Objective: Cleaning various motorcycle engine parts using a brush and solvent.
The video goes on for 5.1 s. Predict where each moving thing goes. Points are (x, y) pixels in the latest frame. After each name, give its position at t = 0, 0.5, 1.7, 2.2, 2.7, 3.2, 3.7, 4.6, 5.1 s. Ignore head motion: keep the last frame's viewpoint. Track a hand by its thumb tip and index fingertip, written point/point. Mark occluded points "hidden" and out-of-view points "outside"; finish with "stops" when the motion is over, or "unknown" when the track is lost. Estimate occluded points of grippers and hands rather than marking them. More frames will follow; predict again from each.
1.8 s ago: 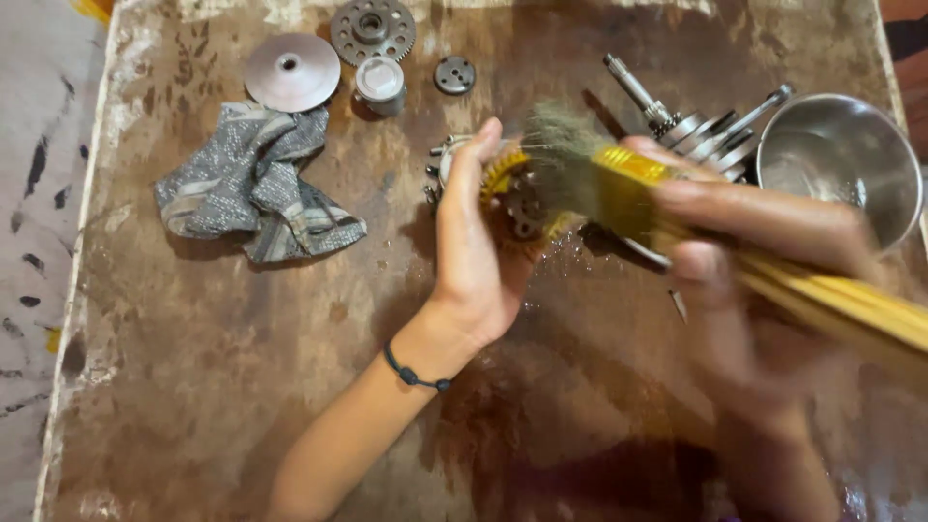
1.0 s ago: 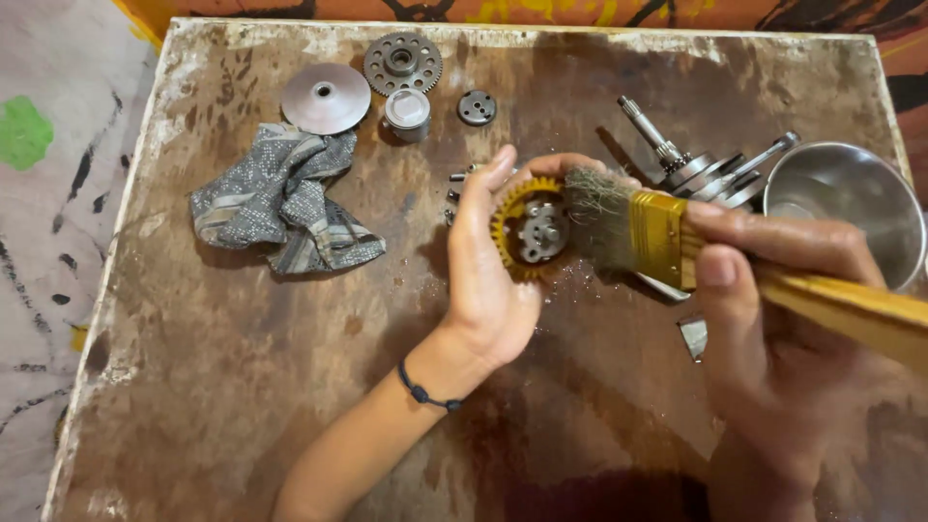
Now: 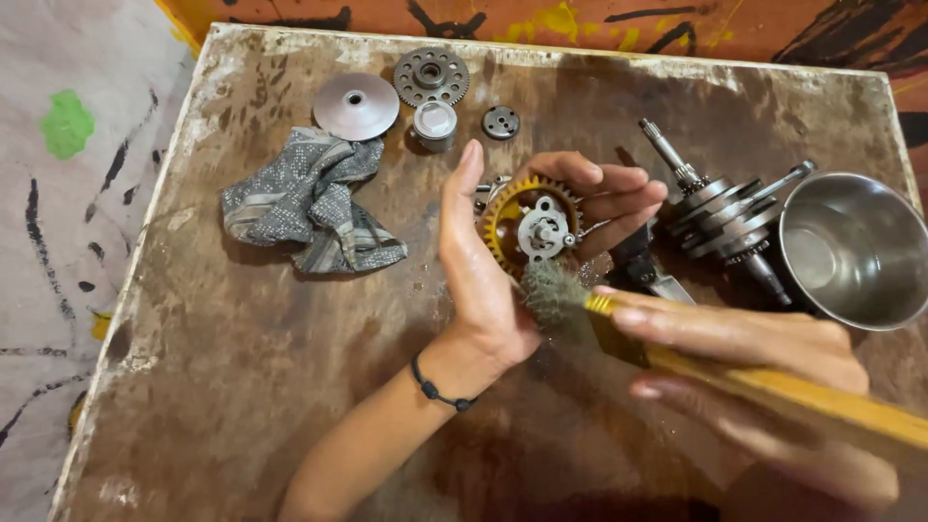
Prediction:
yellow gear with metal oil pump: (534, 228) (539, 242) (542, 231) (560, 243) (542, 240) (535, 244) (567, 252) (556, 247) (565, 257)
yellow-handled paintbrush: (652, 342) (688, 319) (665, 328) (721, 274) (683, 288) (753, 301) (671, 304) (671, 326) (651, 338)
left hand: (463, 142)/(580, 196) (486, 149)/(628, 178) (506, 142)/(620, 184) (518, 143)/(641, 188) (524, 145)/(640, 209) (484, 142)/(579, 224) (505, 152)/(591, 222) (522, 160)/(594, 244) (510, 157)/(603, 215)
right hand: (643, 391)/(650, 299) (703, 310)/(708, 270) (683, 317)/(675, 278) (706, 283)/(703, 261) (700, 287)/(704, 264) (776, 299)/(772, 263) (675, 293)/(663, 261) (690, 326)/(677, 289) (659, 339)/(648, 306)

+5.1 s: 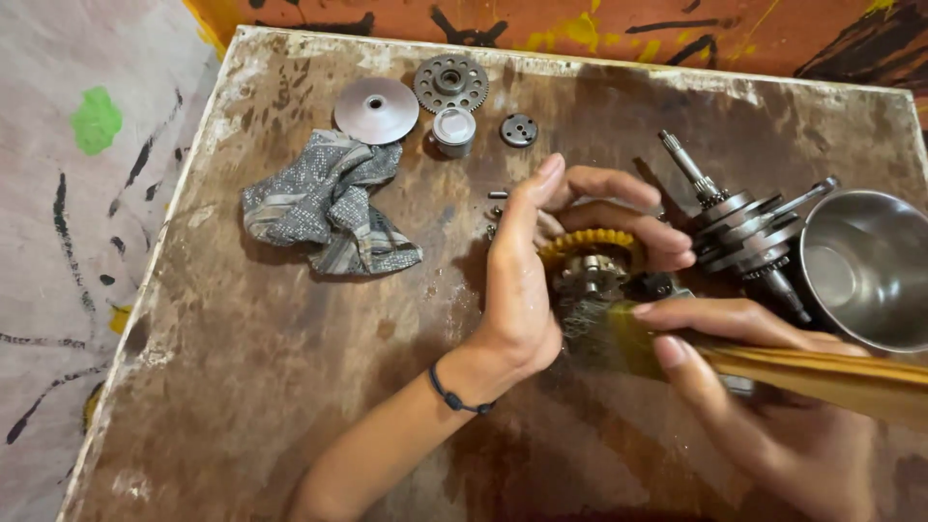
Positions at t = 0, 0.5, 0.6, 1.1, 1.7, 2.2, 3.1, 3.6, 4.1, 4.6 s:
yellow gear with metal oil pump: (590, 262) (575, 245) (581, 245) (566, 239) (589, 254) (582, 251) (643, 249) (582, 238) (637, 252) (610, 256)
yellow-handled paintbrush: (674, 348) (706, 317) (705, 317) (778, 351) (698, 327) (689, 325) (730, 314) (716, 287) (719, 315) (752, 290)
left hand: (538, 160)/(632, 222) (552, 162)/(637, 207) (564, 173)/(640, 219) (529, 146)/(621, 200) (545, 188)/(630, 205) (496, 164)/(608, 209) (583, 198)/(719, 257) (528, 149)/(627, 214) (587, 182)/(700, 259) (561, 190)/(674, 219)
right hand: (682, 349)/(672, 315) (726, 306)/(734, 281) (722, 307)/(721, 288) (791, 345)/(771, 308) (683, 329)/(711, 284) (665, 343)/(674, 291) (749, 314)/(768, 288) (735, 289)/(767, 270) (741, 310)/(758, 290) (794, 294)/(818, 262)

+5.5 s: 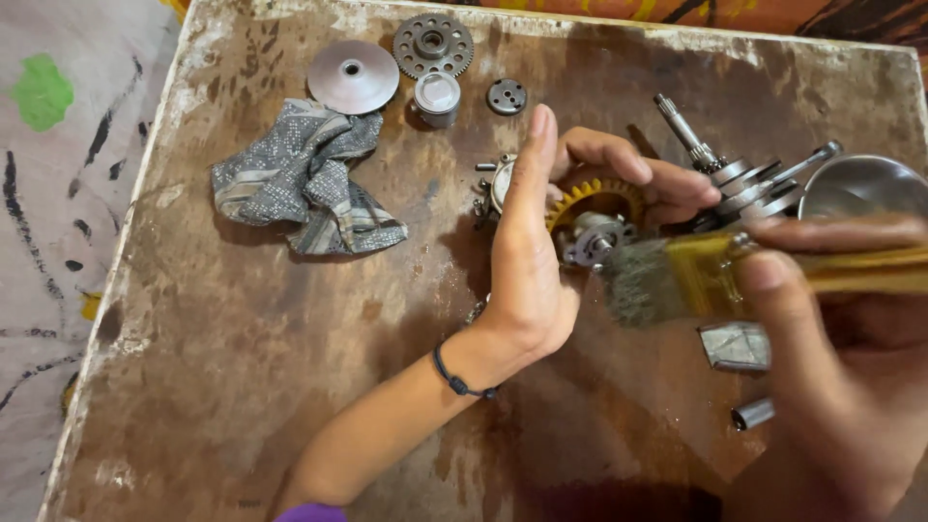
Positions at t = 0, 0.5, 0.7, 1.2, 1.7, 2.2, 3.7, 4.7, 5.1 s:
yellow gear with metal oil pump: (594, 225) (582, 216) (579, 205) (569, 206) (583, 198) (591, 211) (615, 245) (510, 217) (511, 217)
yellow-handled paintbrush: (737, 276) (751, 249) (737, 246) (733, 244) (731, 239) (777, 232) (749, 307) (648, 336) (650, 323)
left hand: (525, 117)/(622, 200) (502, 111)/(591, 192) (506, 113)/(571, 179) (540, 136)/(596, 199) (550, 131)/(593, 194) (551, 142)/(628, 196) (570, 147)/(705, 234) (383, 144)/(572, 190) (377, 174)/(584, 193)
right hand: (768, 256)/(788, 226) (781, 231)/(802, 213) (756, 234)/(757, 213) (781, 224)/(788, 215) (782, 215)/(786, 212) (824, 214)/(822, 214) (780, 329)/(756, 263) (638, 359)/(648, 271) (643, 366)/(650, 275)

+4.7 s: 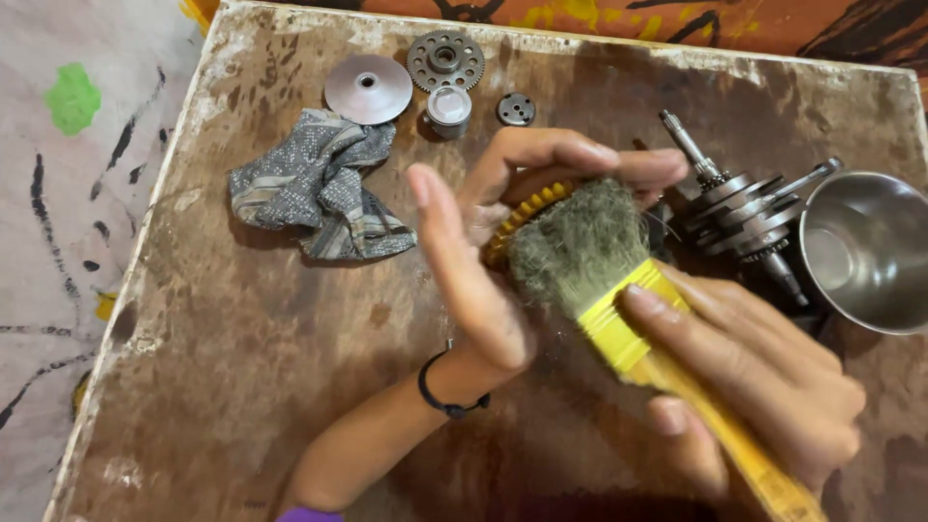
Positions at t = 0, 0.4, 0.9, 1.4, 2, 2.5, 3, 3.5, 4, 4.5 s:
yellow gear with metal oil pump: (519, 229) (520, 230) (540, 232) (531, 231) (558, 224) (549, 223) (526, 191) (511, 181) (519, 205) (527, 239)
yellow-handled paintbrush: (650, 345) (651, 333) (680, 313) (678, 318) (695, 296) (673, 330) (784, 290) (638, 299) (647, 297) (649, 334)
left hand: (400, 159)/(578, 205) (394, 187)/(590, 208) (431, 257)/(576, 102) (429, 222)/(608, 134) (473, 182)/(615, 131) (476, 182)/(602, 126) (433, 99)/(549, 144) (443, 131)/(534, 159) (457, 144)/(562, 163) (506, 188)/(602, 221)
right hand: (640, 367)/(650, 283) (645, 373)/(652, 287) (686, 354)/(673, 267) (664, 355)/(664, 276) (679, 339)/(677, 263) (678, 364)/(673, 282) (786, 322)/(804, 246) (617, 332)/(616, 267) (644, 316)/(639, 249) (679, 339)/(646, 283)

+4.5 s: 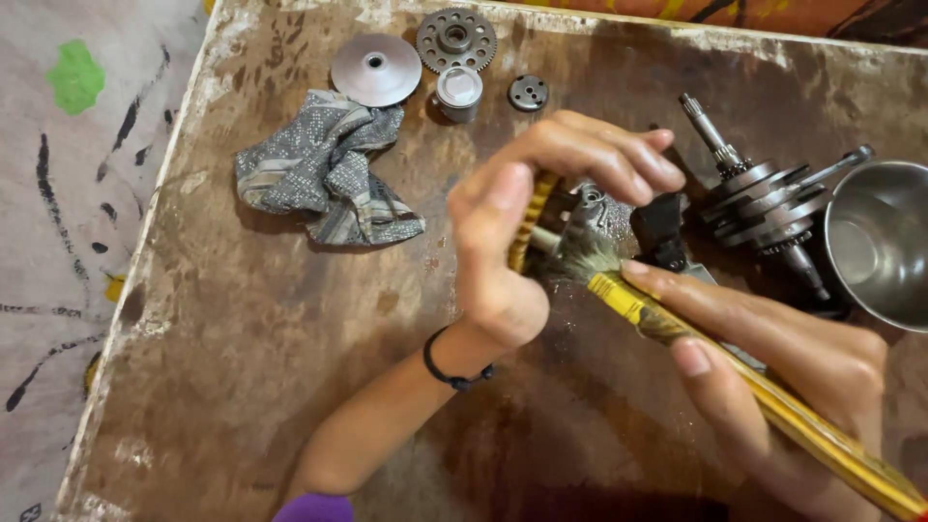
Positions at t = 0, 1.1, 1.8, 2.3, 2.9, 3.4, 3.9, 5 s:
yellow gear with metal oil pump: (541, 228) (543, 222) (571, 229) (569, 193) (547, 212) (578, 184) (593, 224) (594, 185)
yellow-handled paintbrush: (667, 328) (668, 320) (675, 324) (683, 288) (669, 331) (671, 302) (711, 319) (730, 326)
left hand: (520, 172)/(621, 209) (518, 171)/(576, 220) (547, 217)/(590, 208) (554, 107)/(665, 137) (600, 169)/(677, 135) (541, 107)/(607, 183) (545, 175)/(617, 175) (534, 104)/(639, 154)
right hand: (700, 333)/(664, 274) (687, 325)/(652, 275) (738, 320)/(688, 268) (700, 277)/(671, 231) (709, 345)/(661, 291) (682, 310)/(662, 252) (737, 339)/(689, 286) (736, 361)/(691, 303)

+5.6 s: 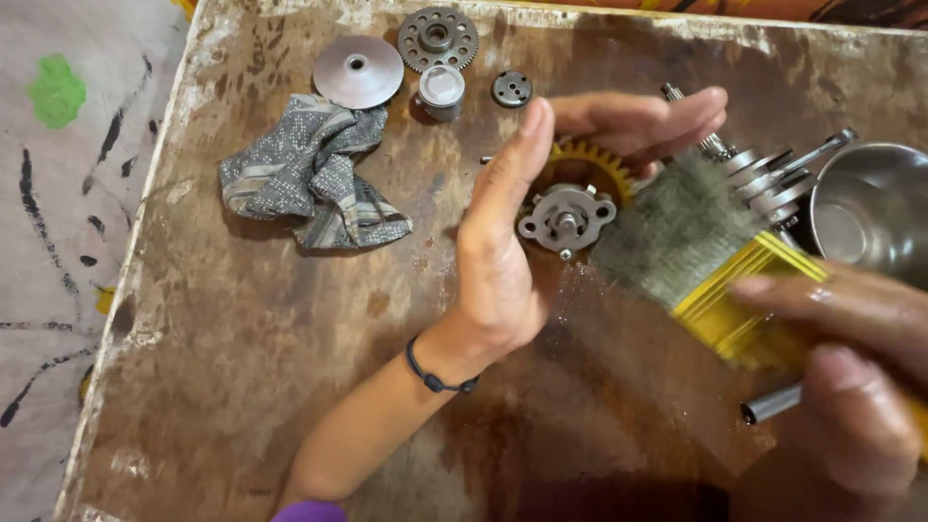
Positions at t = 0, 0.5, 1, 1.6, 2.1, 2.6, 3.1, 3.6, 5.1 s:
yellow gear with metal oil pump: (573, 202) (549, 212) (556, 199) (541, 188) (598, 200) (576, 238) (587, 237) (607, 235) (591, 201)
yellow-handled paintbrush: (768, 319) (690, 321) (710, 313) (712, 330) (772, 311) (910, 268) (880, 241) (904, 236) (745, 246)
left hand: (523, 102)/(627, 146) (526, 125)/(573, 167) (469, 143)/(573, 138) (507, 214)/(520, 121) (564, 182)/(592, 166) (555, 240)/(562, 199) (601, 281)/(586, 207) (634, 278)/(619, 205) (591, 236)/(617, 112)
right hand: (811, 354)/(745, 296) (766, 325)/(706, 274) (764, 329)/(701, 276) (737, 358)/(697, 292) (806, 344)/(852, 276) (921, 264)/(921, 230) (854, 237)/(841, 236) (859, 232)/(852, 210) (713, 257)/(720, 199)

